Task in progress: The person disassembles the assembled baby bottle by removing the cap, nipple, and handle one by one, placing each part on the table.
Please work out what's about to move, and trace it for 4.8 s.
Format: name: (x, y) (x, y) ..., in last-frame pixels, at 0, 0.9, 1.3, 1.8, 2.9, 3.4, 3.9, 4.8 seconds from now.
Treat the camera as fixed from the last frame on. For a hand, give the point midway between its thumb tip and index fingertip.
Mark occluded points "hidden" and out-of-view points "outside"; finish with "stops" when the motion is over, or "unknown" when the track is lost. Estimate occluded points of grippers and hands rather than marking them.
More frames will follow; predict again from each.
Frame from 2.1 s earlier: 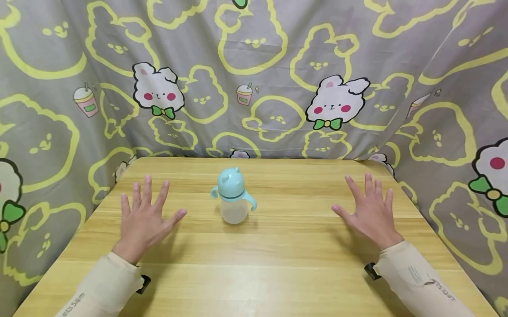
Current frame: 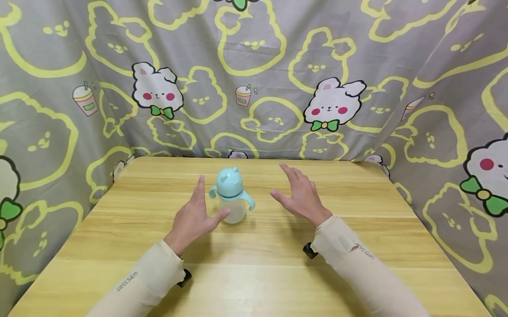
clear baby bottle with light blue handles: (233, 208) (233, 208) (233, 207) (232, 207) (235, 203) (241, 201) stops
light blue dome cap with ears: (229, 180) (229, 180) (229, 180) (229, 180) (241, 183) (252, 180) (260, 184) (261, 183)
clear nipple with dark teal ring: (231, 196) (231, 196) (230, 197) hidden hidden hidden (250, 191) (252, 192)
left hand: (214, 195) (224, 202) (227, 200) (229, 200) (241, 200) (246, 198) stops
right hand: (276, 179) (252, 177) (242, 176) (232, 179) (232, 181) (246, 178) (258, 180) (254, 180)

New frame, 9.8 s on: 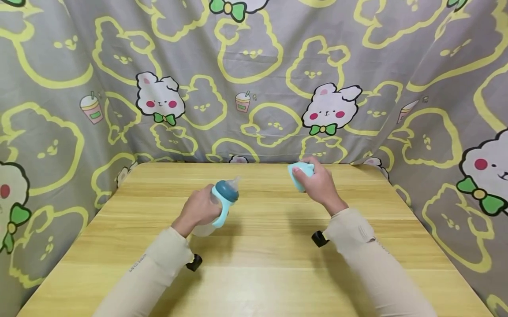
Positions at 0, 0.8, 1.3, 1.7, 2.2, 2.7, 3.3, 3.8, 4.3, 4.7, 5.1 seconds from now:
clear baby bottle with light blue handles: (214, 213) (225, 211) (231, 211) (232, 210) (231, 211) (230, 210) stops
light blue dome cap with ears: (301, 174) (298, 176) (306, 178) (317, 180) (321, 182) (329, 183) (339, 188) (346, 194) (349, 198) stops
clear nipple with dark teal ring: (228, 189) (241, 189) (246, 189) (248, 189) (247, 190) (246, 188) stops
left hand: (220, 200) (232, 201) (237, 202) stops
right hand: (297, 166) (295, 171) (306, 175) (315, 178) (324, 181) (331, 182) (342, 187) (348, 192) (351, 195) (353, 198) (354, 199)

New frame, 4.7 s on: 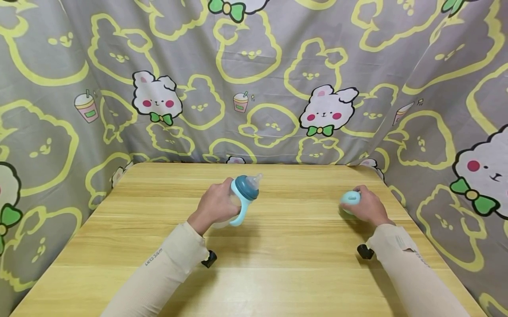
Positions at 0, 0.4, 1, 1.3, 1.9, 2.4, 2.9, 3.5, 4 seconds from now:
light blue dome cap with ears: (350, 200) (351, 201) (351, 203) (351, 204) (350, 205) (352, 207) (357, 210) stops
right hand: (350, 198) (351, 200) (351, 201) (351, 202) (350, 203) (352, 200) (348, 189) (321, 182) (301, 181)

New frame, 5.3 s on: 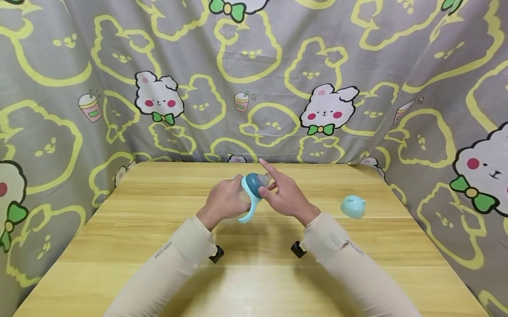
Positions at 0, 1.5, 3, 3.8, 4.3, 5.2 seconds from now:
right hand: (260, 174) (254, 184) (254, 187) (257, 186) stops

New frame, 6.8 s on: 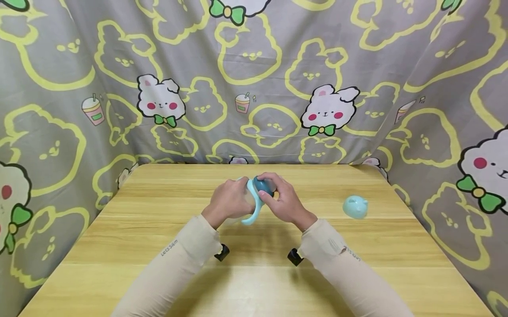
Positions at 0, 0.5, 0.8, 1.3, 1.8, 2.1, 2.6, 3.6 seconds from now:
right hand: (259, 185) (260, 184) (261, 183) (261, 183) (263, 185) (264, 183) (264, 181) (269, 179)

